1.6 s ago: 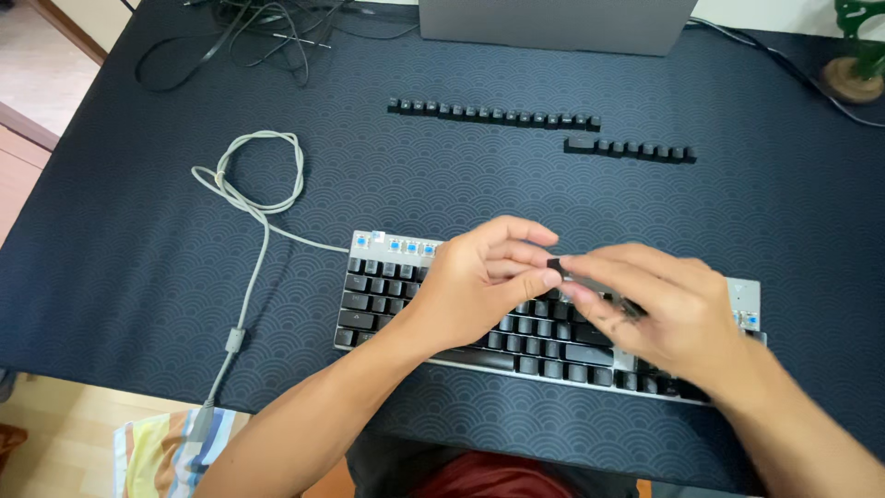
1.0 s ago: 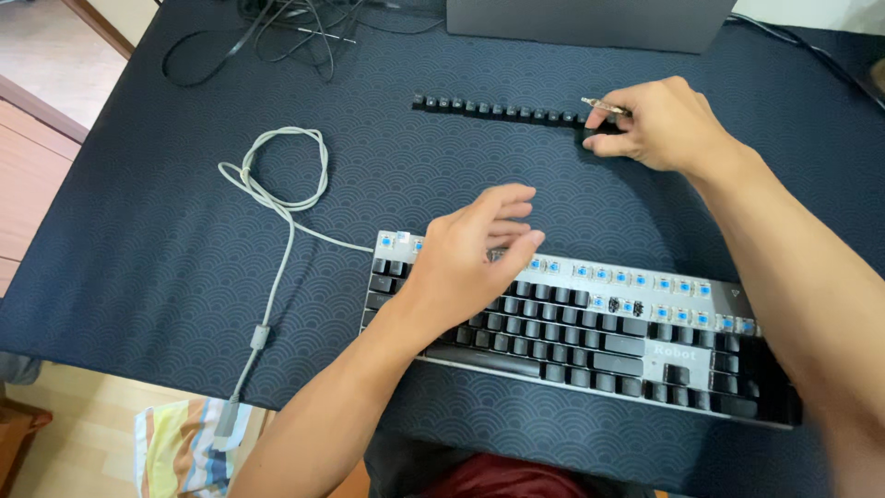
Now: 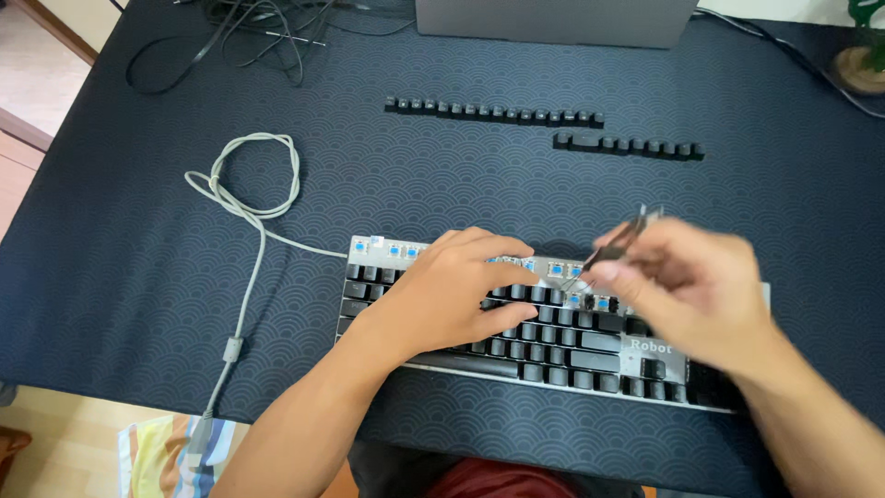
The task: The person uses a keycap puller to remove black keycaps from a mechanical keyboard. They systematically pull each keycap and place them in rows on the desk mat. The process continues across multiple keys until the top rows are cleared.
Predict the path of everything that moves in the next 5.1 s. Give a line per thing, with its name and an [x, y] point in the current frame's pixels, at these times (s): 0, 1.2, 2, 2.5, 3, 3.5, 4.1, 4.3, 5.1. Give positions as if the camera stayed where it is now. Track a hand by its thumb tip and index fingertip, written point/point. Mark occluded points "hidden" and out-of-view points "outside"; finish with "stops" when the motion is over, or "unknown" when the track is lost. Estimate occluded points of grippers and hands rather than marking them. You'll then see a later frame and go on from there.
metal keycap puller: [611, 246] [580, 299] [604, 313] [609, 299] [598, 202] [552, 119] [625, 138] [602, 254] [542, 288]
black keycap: [556, 296] hidden [555, 294] [546, 275] [558, 202] [541, 140] stops
left hand: [528, 313]/[534, 283] [536, 322]/[539, 286] [553, 311]/[561, 282] [543, 286]/[558, 261] [526, 261]/[537, 212] [530, 267]/[525, 210] [514, 305]/[522, 292] [508, 300]/[524, 285] [518, 323]/[518, 287]
right hand: [600, 281]/[601, 249] [569, 300]/[566, 291] [570, 297]/[575, 291] [611, 282]/[590, 305] [561, 210]/[571, 197] [556, 146]/[549, 133] [609, 173]/[585, 123] [578, 282]/[582, 269] [531, 289]/[537, 293]

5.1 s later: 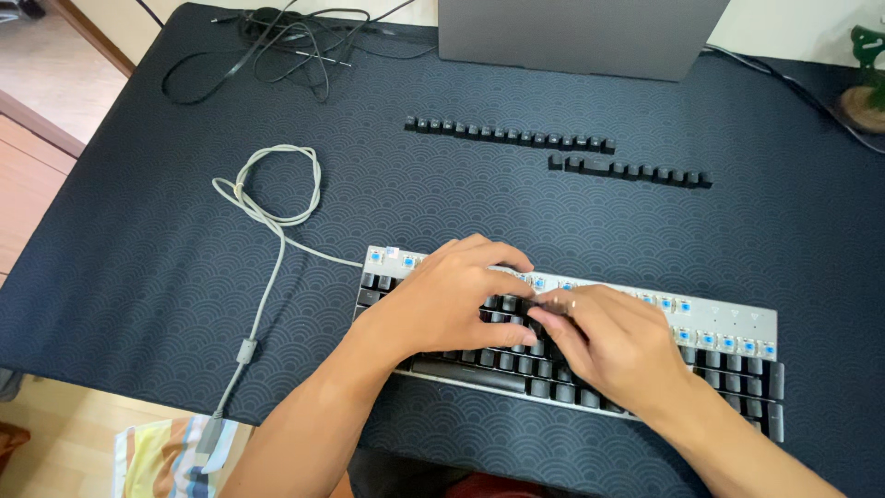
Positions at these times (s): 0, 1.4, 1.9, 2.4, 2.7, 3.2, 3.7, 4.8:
metal keycap puller: [552, 303] [596, 314] [574, 318] [574, 307] [574, 301] [548, 146] [559, 141] [621, 190]
black keycap: hidden [553, 291] [547, 285] [541, 279] [526, 262] [536, 167] [540, 159] [546, 159]
left hand: [527, 337]/[527, 301] [552, 302]/[562, 285] [554, 307]/[567, 287] [539, 300]/[544, 273] [523, 278]/[531, 255] [499, 238]/[482, 193] [500, 240]/[496, 202] [511, 319]/[521, 305]
right hand: [540, 303]/[546, 308] [563, 293]/[567, 293] [554, 286]/[552, 295] [594, 295]/[583, 332] [535, 291]/[529, 266] [540, 179]/[538, 161] [550, 168]/[546, 156] [608, 219]/[615, 224]

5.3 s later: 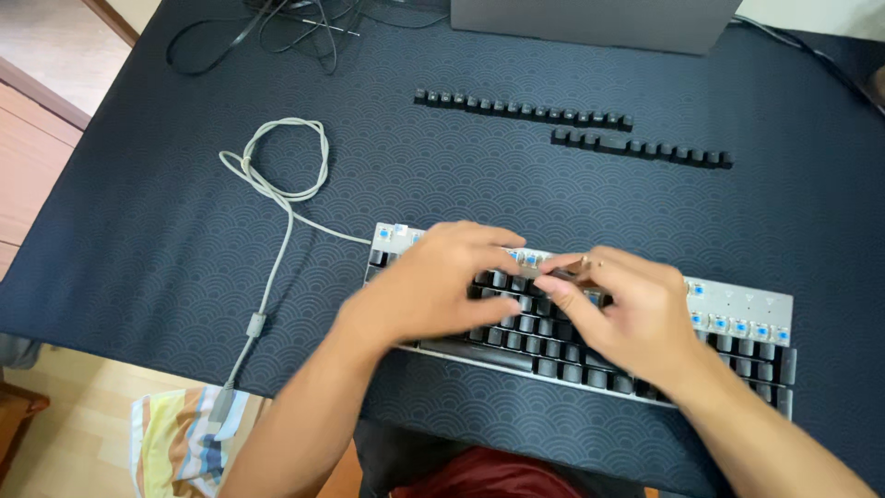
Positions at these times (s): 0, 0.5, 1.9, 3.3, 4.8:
metal keycap puller: [570, 271] [546, 293] [626, 298] [597, 263] [540, 320]
black keycap: hidden hidden [557, 266] [550, 135] [550, 135]
left hand: [515, 308]/[516, 281] [528, 323]/[525, 269] [563, 282]/[570, 254] [526, 174]/[535, 162] [512, 301]/[509, 282]
right hand: [541, 280]/[563, 293] [535, 286]/[527, 284] [574, 265]/[582, 267] [574, 267]/[570, 255] [518, 295]/[511, 294]

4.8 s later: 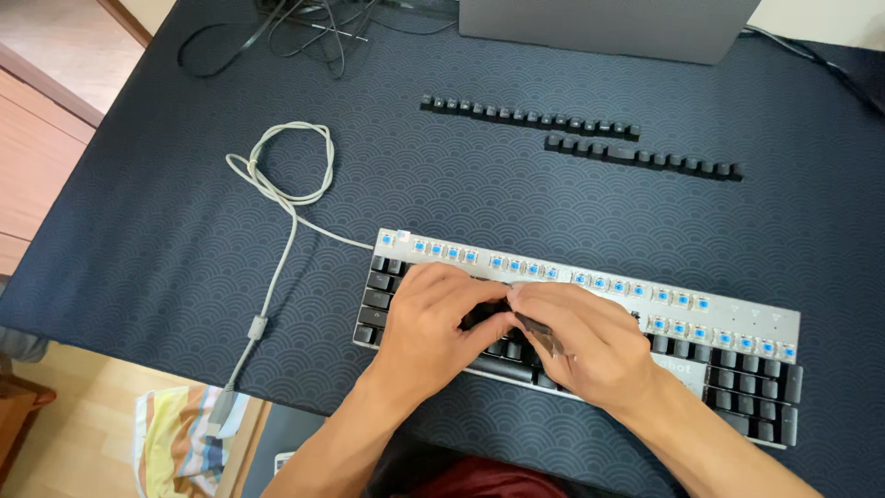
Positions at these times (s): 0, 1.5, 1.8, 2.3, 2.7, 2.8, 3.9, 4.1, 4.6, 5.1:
metal keycap puller: [538, 331] [590, 299] [584, 296] [568, 277] [513, 278] [511, 282] [527, 315] [535, 320] [546, 300] [564, 291]
black keycap: [506, 300] [531, 156] [544, 143] stops
black keycap: [503, 290] [503, 290] [503, 290] [503, 290] hidden hidden hidden [491, 292] [495, 283] [497, 161]
left hand: [511, 310]/[509, 291] [518, 153]/[516, 158] [522, 141]/[521, 152] [513, 185]/[524, 168] [477, 287]/[493, 273] [478, 286]/[491, 271] [496, 295]/[498, 276] [498, 300]/[500, 280] [496, 292]/[512, 260] [495, 168]/[501, 157]
right hand: [517, 305]/[510, 304] [555, 284]/[556, 277] [555, 283]/[550, 276] [543, 284]/[541, 277] [502, 285]/[506, 284] [503, 288]/[510, 288] [499, 292]/[491, 291] [503, 293]/[500, 293] [522, 279]/[524, 271] [526, 281]/[530, 272]

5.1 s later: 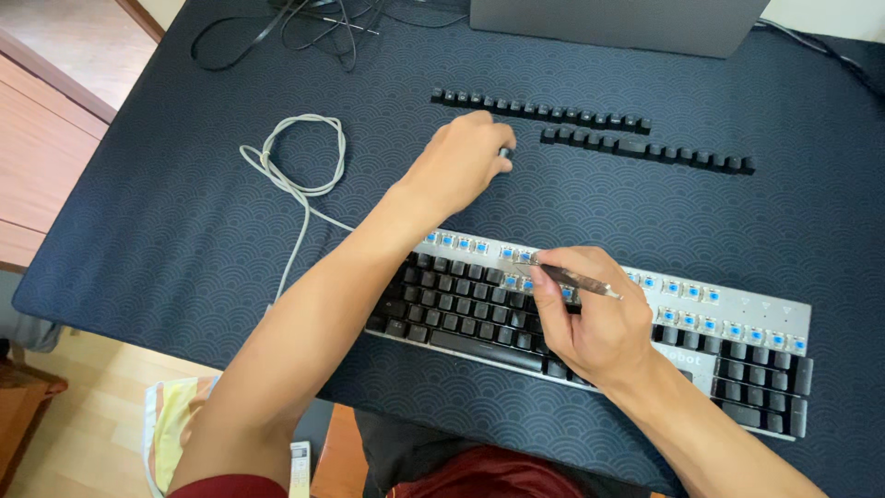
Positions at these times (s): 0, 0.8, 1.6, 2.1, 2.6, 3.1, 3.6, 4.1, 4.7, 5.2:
metal keycap puller: [573, 279] [568, 275] [520, 261] [486, 273] [490, 277] [514, 276] [523, 286] [554, 249] [544, 251] [539, 251]
black keycap: [505, 152] [533, 132] stops
black keycap: [495, 275] [495, 275] hidden hidden hidden hidden [482, 273] [472, 187] [521, 130] [516, 128]
left hand: [503, 160]/[509, 148] [520, 132]/[513, 129] [492, 299]/[480, 260] [482, 294]/[474, 258] [477, 289]/[468, 254] [490, 286]/[493, 250] [492, 283]/[494, 261] [482, 199]/[476, 180] [508, 128]/[505, 127] [501, 128]/[504, 112]
right hand: [535, 269]/[539, 260] [536, 275]/[542, 256] [505, 265]/[506, 270] [477, 269]/[478, 264] [488, 269]/[477, 265] [495, 265]/[490, 264] [495, 266]/[494, 267] [524, 241]/[529, 240] [517, 248]/[518, 243] [507, 256]/[505, 244]

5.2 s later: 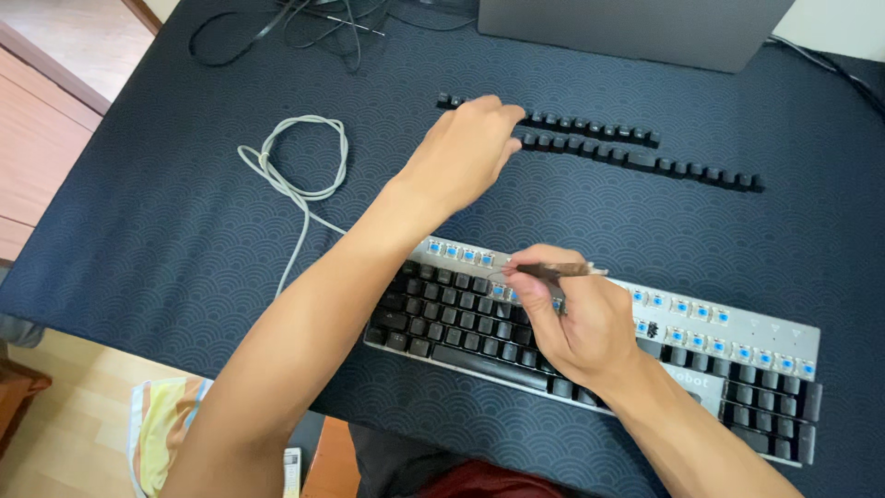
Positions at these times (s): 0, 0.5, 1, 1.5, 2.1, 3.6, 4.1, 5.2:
metal keycap puller: [550, 270] [484, 277] [472, 294] [498, 314] [497, 317] [534, 272] [501, 235] [456, 291]
black keycap: [480, 285] hidden hidden hidden [469, 296] [513, 139] stops
left hand: [511, 139]/[515, 122] [441, 279]/[467, 262] [447, 280]/[463, 268] [484, 303]/[472, 278] [477, 301]/[474, 282] [497, 148]/[495, 134] [453, 269]/[458, 268] [435, 266]/[445, 262]
right hand: [517, 274]/[515, 261] [475, 279]/[486, 283] [479, 282]/[465, 281] [475, 305]/[478, 288] [479, 293]/[472, 298] [507, 271]/[507, 259] [473, 246]/[472, 243] [464, 277]/[447, 280]

